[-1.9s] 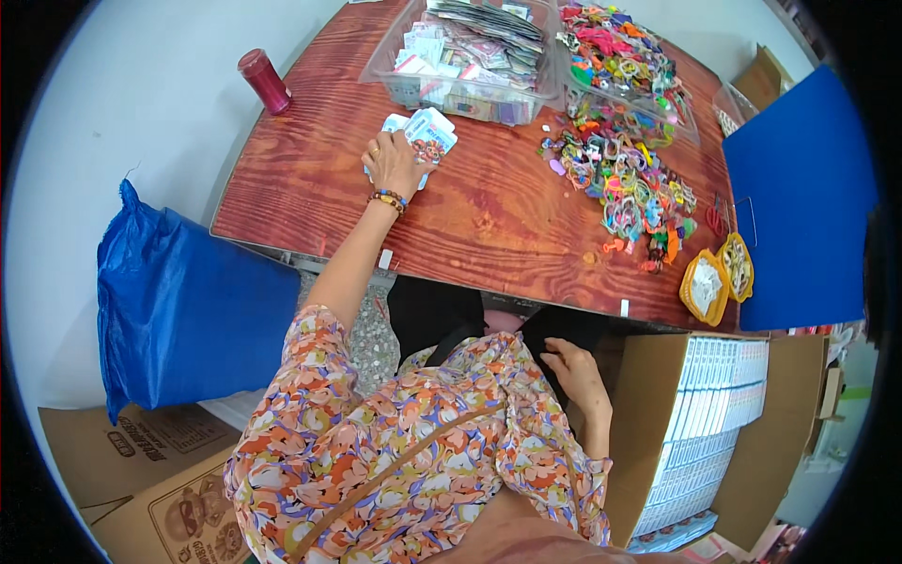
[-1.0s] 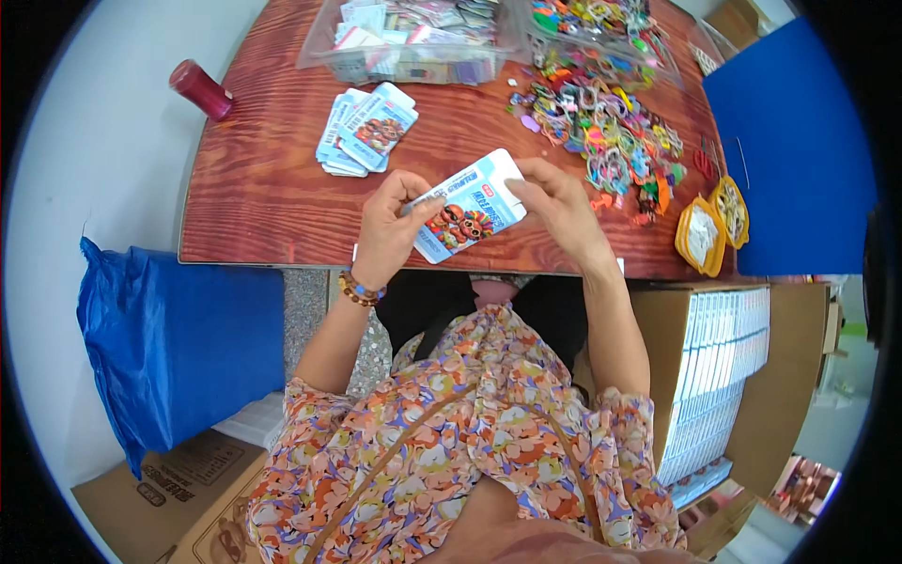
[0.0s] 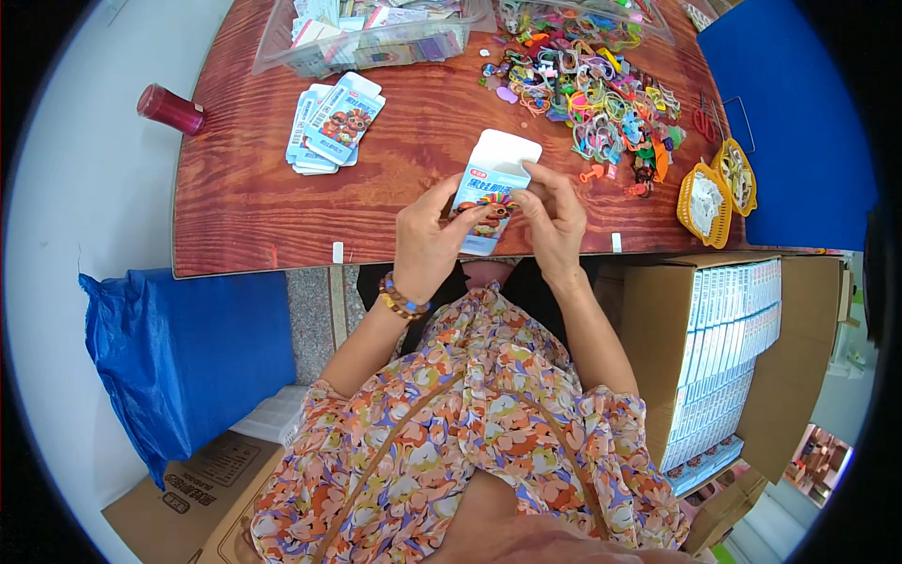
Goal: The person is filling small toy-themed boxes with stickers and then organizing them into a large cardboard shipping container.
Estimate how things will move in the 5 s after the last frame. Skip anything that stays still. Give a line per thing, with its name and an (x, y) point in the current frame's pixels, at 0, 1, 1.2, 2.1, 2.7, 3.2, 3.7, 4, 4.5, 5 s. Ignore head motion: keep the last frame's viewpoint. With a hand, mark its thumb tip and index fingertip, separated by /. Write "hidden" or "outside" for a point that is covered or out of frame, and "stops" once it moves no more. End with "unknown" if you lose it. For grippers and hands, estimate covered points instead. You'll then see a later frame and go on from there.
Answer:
blue cartoon-printed small box: (492, 193) (516, 225) (511, 233) (515, 232) (516, 232) (478, 186) (159, 264) (313, 192) (370, 175) (440, 157)
lavender cartoon sticker packet: hidden hidden hidden hidden hidden hidden hidden hidden outside (483, 124)
left hand: (481, 211)/(462, 176) (504, 239)/(499, 185) (500, 245)/(497, 189) (508, 238)/(504, 178) (506, 235)/(509, 192) (511, 214)/(449, 134) (209, 216)/(176, 227) (354, 195)/(292, 181) (403, 199)/(351, 168) (455, 187)/(416, 134)
right hand: (516, 195)/(523, 166) (550, 176)/(541, 180) (542, 186)/(533, 185) (537, 216)/(526, 182) (535, 212)/(523, 187) (507, 175)/(488, 170) (415, 13)/(420, 6) (433, 22)/(435, 4) outside (501, 106)/(500, 94)

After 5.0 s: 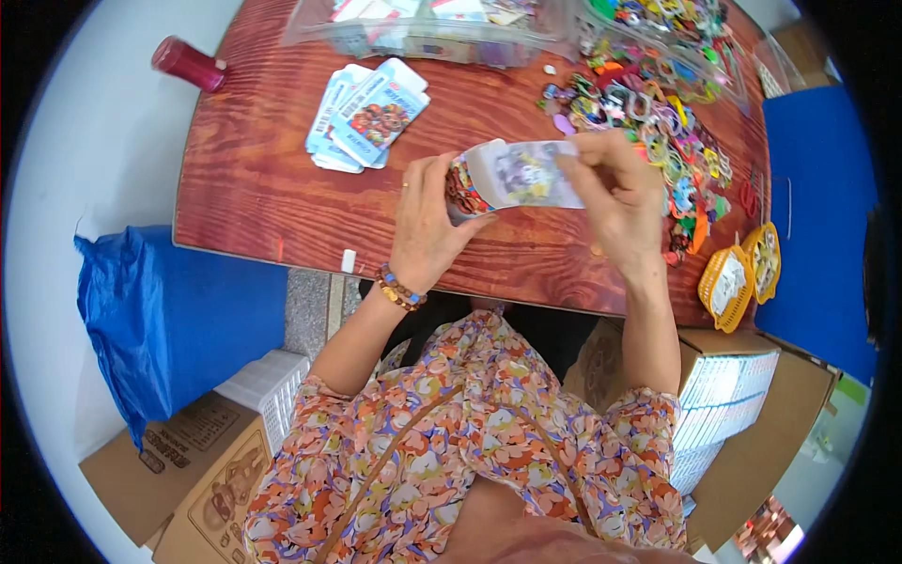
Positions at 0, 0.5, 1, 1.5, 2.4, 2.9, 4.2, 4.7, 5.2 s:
blue cartoon-printed small box: (475, 183) (492, 201) (492, 206) (483, 200) (496, 198) (502, 187) (540, 197) (546, 196) (523, 199)
lavender cartoon sticker packet: (536, 173) (524, 194) (532, 196) (540, 190) (524, 192) hidden hidden hidden hidden
yellow elastic hair tie: hidden hidden hidden hidden hidden (644, 155) (662, 151) (568, 181) hidden
left hand: (483, 217)/(454, 154) (487, 228)/(472, 164) (488, 240)/(478, 172) (485, 234)/(469, 167) (493, 229)/(478, 159) (495, 224)/(483, 160) (537, 237)/(519, 171) (535, 231)/(526, 167) (524, 239)/(502, 174)
right hand: (560, 157)/(564, 144) (548, 171)/(550, 160) (552, 176)/(553, 165) (565, 167)/(569, 162) (545, 181)/(543, 168) (531, 215)/(532, 191) (676, 149)/(668, 151) (598, 191)/(590, 174) (639, 163)/(640, 154)

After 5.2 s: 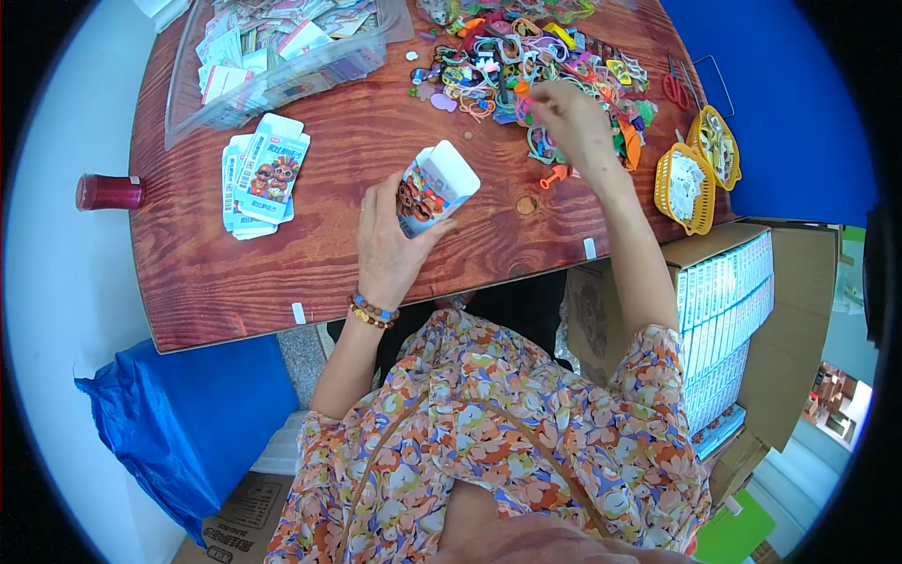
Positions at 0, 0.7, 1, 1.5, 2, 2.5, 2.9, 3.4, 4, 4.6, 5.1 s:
blue cartoon-printed small box: (433, 189) (435, 193) (430, 193) (433, 199) (387, 185) (442, 203) (431, 199) (477, 214) (516, 212) (537, 201) (533, 192)
pink plastic flower: (524, 106) (547, 114) (440, 188) stops
small pale pink trinket: (576, 169) (576, 169) (576, 169) (576, 169) (570, 178) (471, 177) hidden hidden hidden hidden hidden
small white sachet: hidden hidden hidden hidden hidden hidden hidden (677, 175) (685, 183) (616, 195) hidden
left hand: (450, 226)/(402, 174) (450, 231)/(404, 175) (446, 230)/(401, 175) (448, 233)/(408, 179) (407, 215)/(356, 167) (448, 237)/(413, 177) (444, 236)/(405, 177) (479, 247)/(457, 183) (516, 252)/(501, 178) (525, 233)/(513, 166) (531, 229)/(512, 162)
right hand: (539, 102)/(539, 93) (553, 102)/(551, 106) (537, 125)/(534, 121) (544, 208)/(541, 189) (568, 178)/(578, 177) (487, 201)/(477, 184) (578, 178)/(576, 165) (665, 186)/(673, 182) (680, 183)/(682, 186) (629, 192)/(622, 194) (606, 178)/(592, 170)

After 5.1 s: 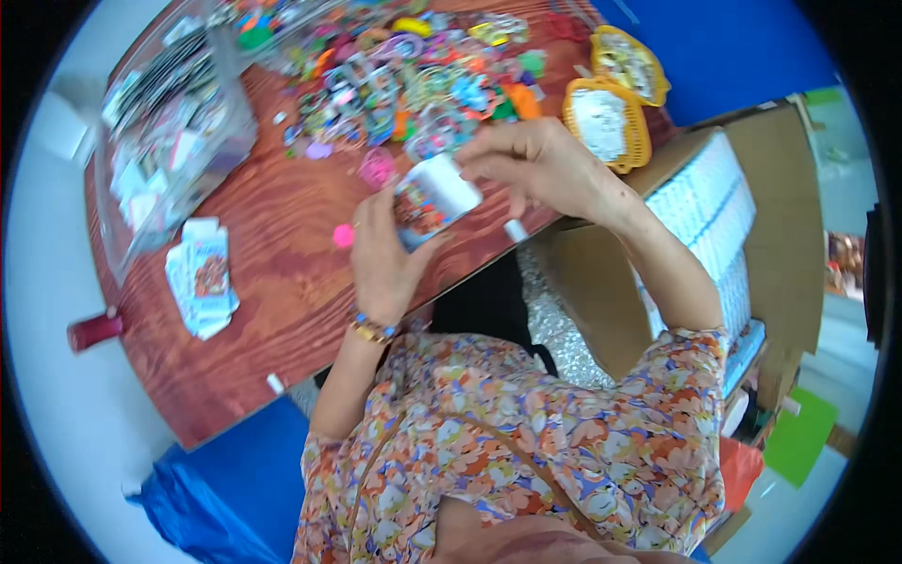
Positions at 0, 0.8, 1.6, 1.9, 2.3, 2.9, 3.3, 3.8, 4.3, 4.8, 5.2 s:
blue cartoon-printed small box: (431, 202) (403, 212) (403, 245) (379, 221) (368, 220) (372, 270) (378, 289) (387, 295) (384, 299) (389, 303) (391, 304)
small yellow-white sachet: hidden (641, 73) (402, 235) hidden hidden hidden hidden hidden hidden hidden hidden
left hand: (445, 237)/(397, 182) (420, 243)/(370, 196) (432, 275)/(381, 210) (411, 249)/(342, 207) (397, 243)/(330, 217) (361, 286)/(339, 251) (372, 294)/(352, 262) (377, 302)/(355, 263) (378, 297)/(348, 262) (384, 302)/(352, 262) (388, 302)/(359, 261)
right hand: (489, 161)/(475, 157) (643, 67)/(640, 70) (451, 245)/(429, 243) (450, 247)/(415, 232) (401, 238)/(384, 208) (402, 250)/(385, 240) (397, 257)/(383, 249) (402, 264)/(380, 255) (401, 270)/(377, 260) (401, 268)/(384, 263) (405, 277)/(389, 270)

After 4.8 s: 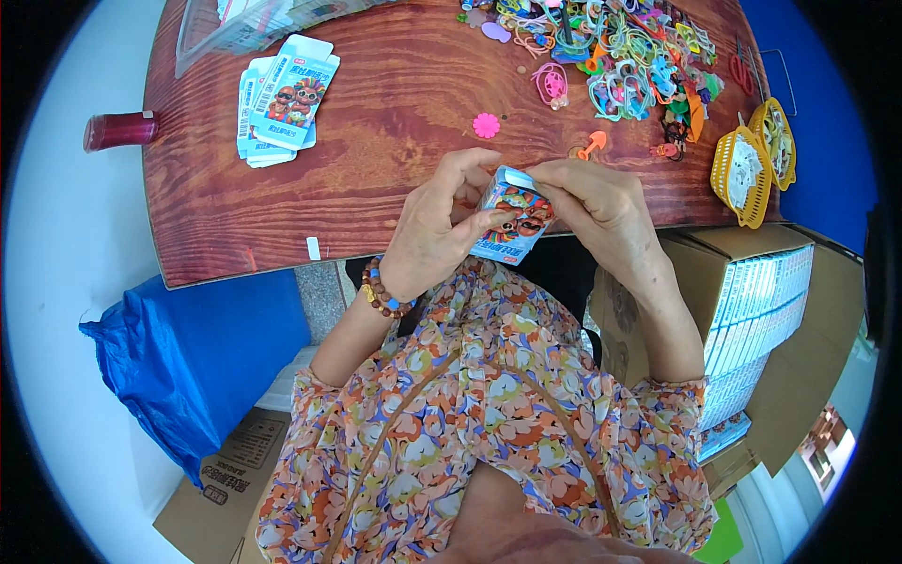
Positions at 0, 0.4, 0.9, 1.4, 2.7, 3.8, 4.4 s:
blue cartoon-printed small box: (513, 217) (512, 220) (512, 215) (538, 209) (692, 368) hidden hidden
left hand: (506, 214)/(492, 156) (507, 216)/(499, 159) (504, 202)/(501, 162) (529, 207)/(528, 162) (523, 227)/(531, 164) (325, 113)/(276, 97) (310, 108)/(272, 101)
right hand: (547, 190)/(533, 174) (543, 200)/(531, 185) (540, 199)/(532, 170) (560, 192)/(554, 166) (695, 377)/(701, 364) (511, 244)/(501, 233) (504, 234)/(496, 224)

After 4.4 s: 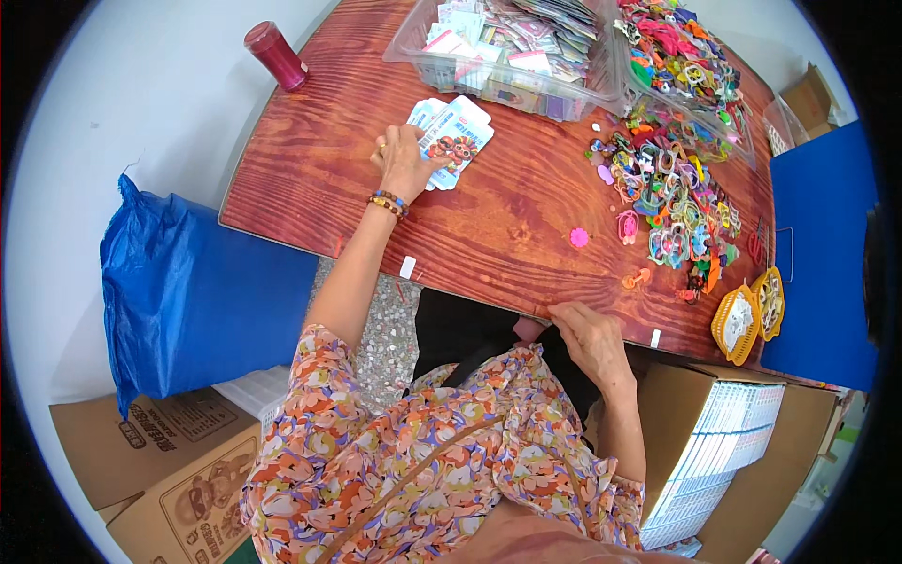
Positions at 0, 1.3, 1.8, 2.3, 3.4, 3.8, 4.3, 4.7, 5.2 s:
blue cartoon-printed small box: (452, 140) (565, 219) (574, 250) (575, 260) (565, 266) (563, 273) (567, 228) (533, 221) (383, 183)
left hand: (442, 161)/(417, 136) (558, 256)/(540, 211) (553, 262)/(549, 220) (554, 272)/(557, 233) (551, 275)/(552, 222) (550, 274)/(558, 235) (528, 225)/(526, 188) (556, 258)/(510, 182) (410, 208)/(370, 176)
right hand: (561, 320)/(558, 311) (571, 245)/(590, 219) (587, 249)/(587, 231) (593, 239)/(586, 230) (583, 262)/(574, 241) (583, 267)/(578, 239) (597, 216)/(586, 202) (538, 226)/(517, 219) (506, 208)/(496, 194)

